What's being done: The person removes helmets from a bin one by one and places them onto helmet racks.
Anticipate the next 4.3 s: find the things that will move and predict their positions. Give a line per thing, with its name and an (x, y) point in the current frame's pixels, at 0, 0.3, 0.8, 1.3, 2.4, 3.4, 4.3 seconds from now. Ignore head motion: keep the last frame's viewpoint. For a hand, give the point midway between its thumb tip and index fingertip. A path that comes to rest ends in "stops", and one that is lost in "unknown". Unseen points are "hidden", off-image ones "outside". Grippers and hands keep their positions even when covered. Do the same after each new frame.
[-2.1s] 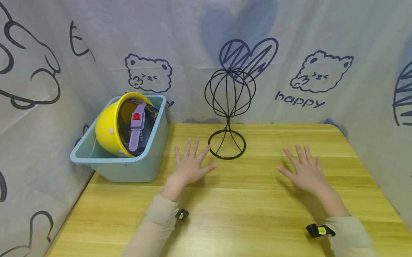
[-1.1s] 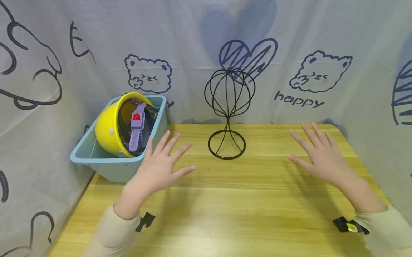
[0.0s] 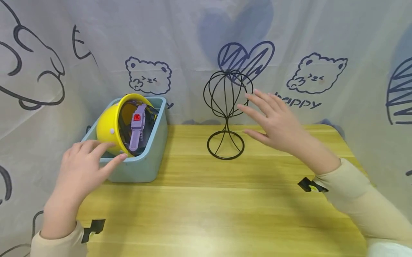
right hand: (238, 118) (215, 112) (185, 109) (159, 111) (137, 115) (130, 121) (138, 126)

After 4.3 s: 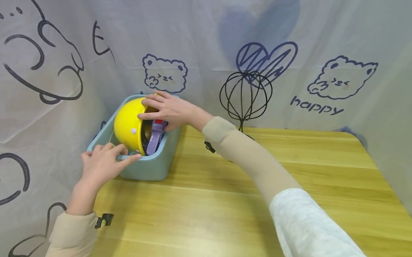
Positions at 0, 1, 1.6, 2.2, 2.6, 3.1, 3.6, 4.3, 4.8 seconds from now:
yellow hard hat: (138, 125) (138, 125) (139, 120) (140, 109) (140, 105) (141, 98) (144, 92) (149, 85) (153, 78)
right hand: (153, 125) (157, 128) (159, 122) (160, 113) (160, 109) (160, 104) (165, 98) (169, 94) (175, 87)

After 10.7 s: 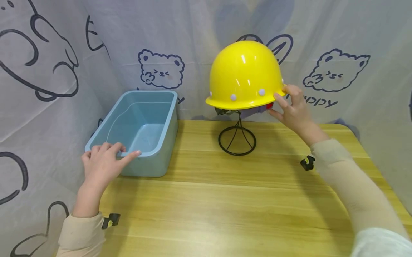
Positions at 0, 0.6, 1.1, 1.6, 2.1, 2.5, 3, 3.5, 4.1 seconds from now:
left hand: (134, 151) (135, 150) (135, 151) (134, 150) (135, 150) (135, 150) (135, 149) (134, 145) (149, 130)
right hand: (265, 104) (269, 116) (271, 121) (265, 124) (266, 126) (266, 125) (270, 124) (277, 120) (307, 110)

